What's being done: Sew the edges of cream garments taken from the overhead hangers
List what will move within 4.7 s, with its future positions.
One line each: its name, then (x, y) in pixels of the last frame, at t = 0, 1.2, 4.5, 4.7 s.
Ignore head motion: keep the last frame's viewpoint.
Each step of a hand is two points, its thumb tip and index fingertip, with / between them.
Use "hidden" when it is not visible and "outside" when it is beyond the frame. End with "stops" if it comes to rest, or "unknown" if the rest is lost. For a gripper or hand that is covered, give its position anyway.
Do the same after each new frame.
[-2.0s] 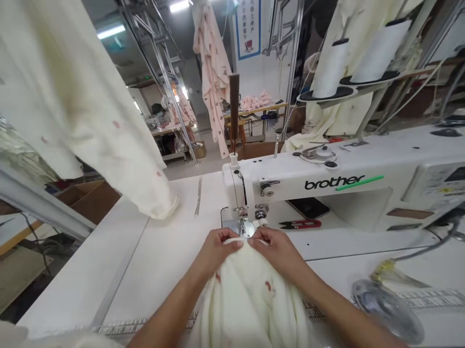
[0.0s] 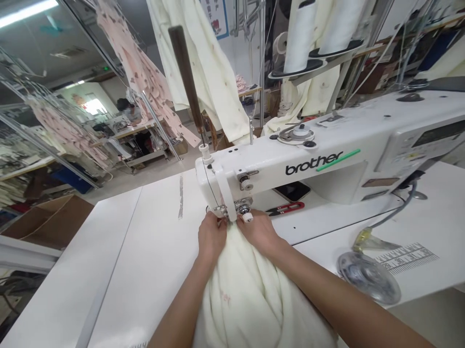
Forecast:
cream garment with small red prints: (251, 295) (237, 245) hidden hidden
right hand: (241, 217)/(241, 220) (243, 210)/(238, 210) unknown

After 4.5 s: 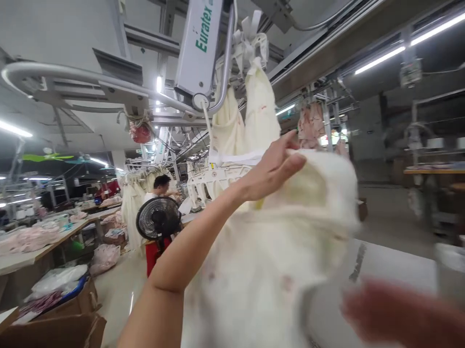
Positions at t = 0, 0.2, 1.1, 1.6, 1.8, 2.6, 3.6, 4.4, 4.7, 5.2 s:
cream garment with small red prints: (272, 256) (333, 298) (354, 338) outside outside outside outside outside outside outside
left hand: (298, 154)/(294, 136) (346, 166)/(353, 157) (326, 256)/(323, 252) outside outside outside/(444, 344) outside outside outside outside

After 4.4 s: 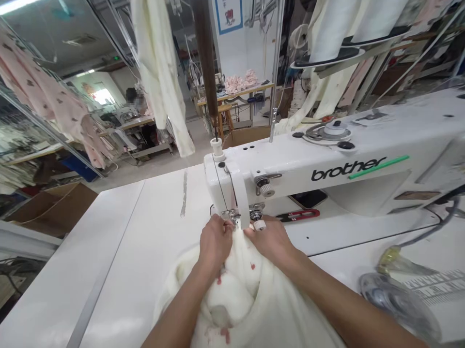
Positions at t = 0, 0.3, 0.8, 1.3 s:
cream garment with small red prints: (247, 295) (249, 303) (252, 314) (250, 300)
right hand: (252, 226)/(252, 231) (251, 224)/(250, 229) (246, 220)/(247, 224) (252, 217)/(251, 212)

